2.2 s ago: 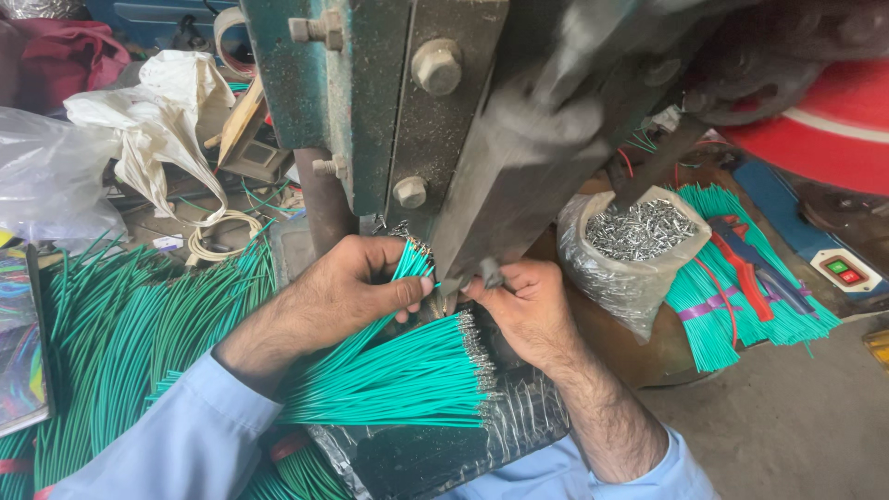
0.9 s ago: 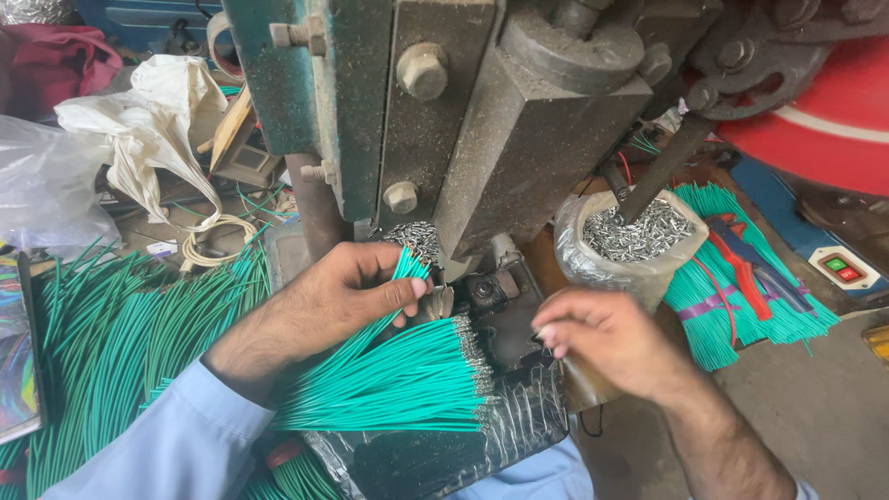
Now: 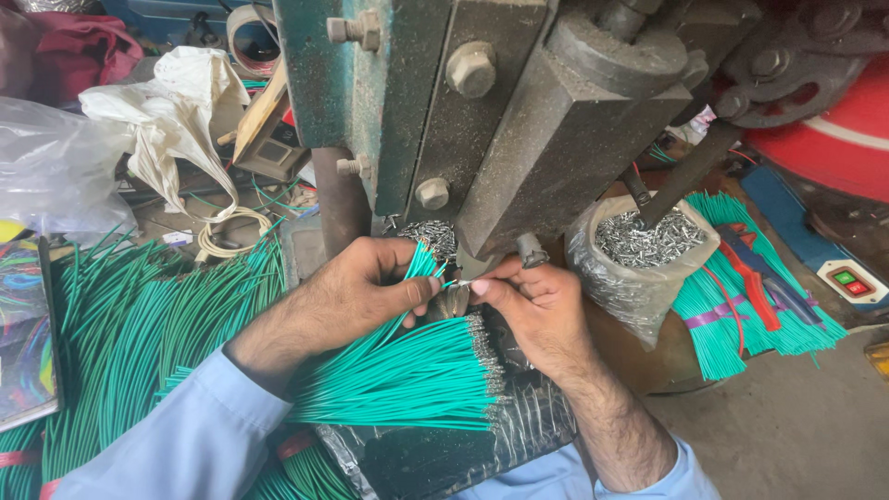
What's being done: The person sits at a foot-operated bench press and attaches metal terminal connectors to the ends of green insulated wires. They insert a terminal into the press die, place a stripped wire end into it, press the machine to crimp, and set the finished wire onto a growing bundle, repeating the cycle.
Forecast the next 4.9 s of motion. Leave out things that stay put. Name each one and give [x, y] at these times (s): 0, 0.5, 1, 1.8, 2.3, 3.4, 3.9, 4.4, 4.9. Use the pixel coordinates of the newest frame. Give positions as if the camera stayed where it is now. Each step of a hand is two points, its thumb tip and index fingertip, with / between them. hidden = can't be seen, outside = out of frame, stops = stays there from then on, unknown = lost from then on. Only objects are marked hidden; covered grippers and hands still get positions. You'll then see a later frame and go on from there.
left hand: [439, 288]/[432, 304] [437, 291]/[435, 303] [441, 296]/[441, 302] [439, 291]/[435, 302] [442, 308]/[438, 308] [439, 288]/[431, 303] [442, 319]/[440, 305] [441, 302]/[438, 307] [443, 288]/[436, 302]
right hand: [479, 287]/[471, 281] [477, 295]/[469, 289] [516, 336]/[512, 324] [476, 290]/[473, 287] [533, 324]/[520, 312] [474, 288]/[467, 285] [513, 326]/[504, 315] [525, 334]/[522, 327] [480, 288]/[474, 282]

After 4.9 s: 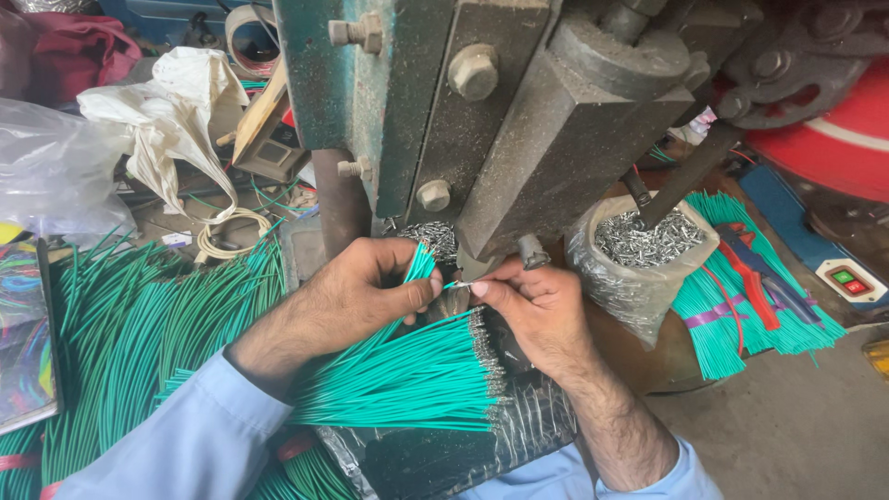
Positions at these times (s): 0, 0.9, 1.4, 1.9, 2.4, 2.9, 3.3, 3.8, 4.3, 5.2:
left hand: [443, 288]/[436, 302] [439, 298]/[441, 301] [436, 292]/[433, 301] [435, 288]/[428, 302] [444, 295]/[442, 302] [441, 286]/[436, 301] [436, 289]/[429, 300] [444, 323]/[440, 307] [440, 291]/[433, 301] [438, 296]/[439, 294]
right hand: [480, 288]/[474, 281] [532, 361]/[542, 354] [484, 285]/[476, 276] [472, 291]/[467, 285] [514, 353]/[510, 343] [485, 289]/[478, 282] [474, 291]/[472, 288] [600, 259]/[596, 246] [657, 230]/[655, 219] [532, 339]/[532, 329]

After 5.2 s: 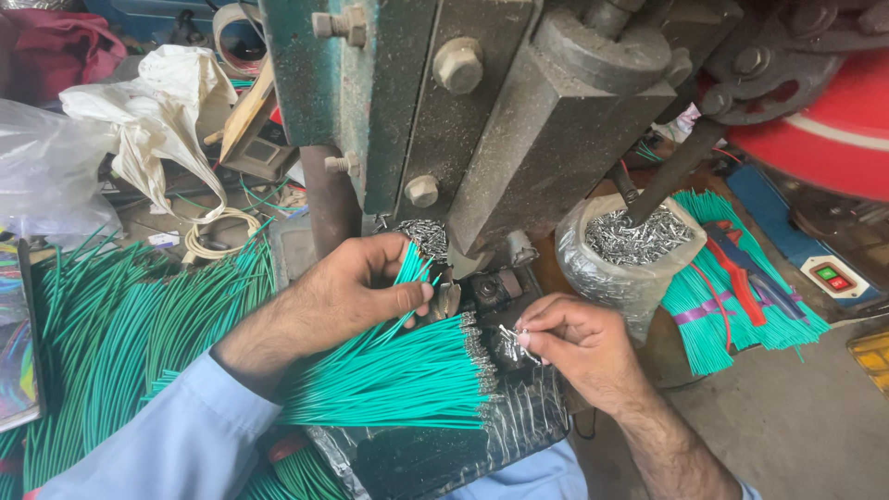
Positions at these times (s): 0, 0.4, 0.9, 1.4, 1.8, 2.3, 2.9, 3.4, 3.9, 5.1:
left hand: [430, 295]/[430, 293] [432, 298]/[432, 297] [432, 288]/[429, 297] [432, 291]/[426, 300] [434, 292]/[427, 303] [429, 293]/[428, 299] [433, 296]/[425, 306] [432, 289]/[421, 306] [431, 289]/[417, 306] [433, 299]/[432, 295]
right hand: [524, 337]/[524, 327] [502, 294]/[504, 283] [471, 286]/[464, 280] [468, 291]/[464, 283] [510, 332]/[501, 320] [511, 337]/[506, 326] [537, 311]/[538, 292] [482, 289]/[473, 282] [467, 288]/[467, 288] [515, 312]/[512, 298]

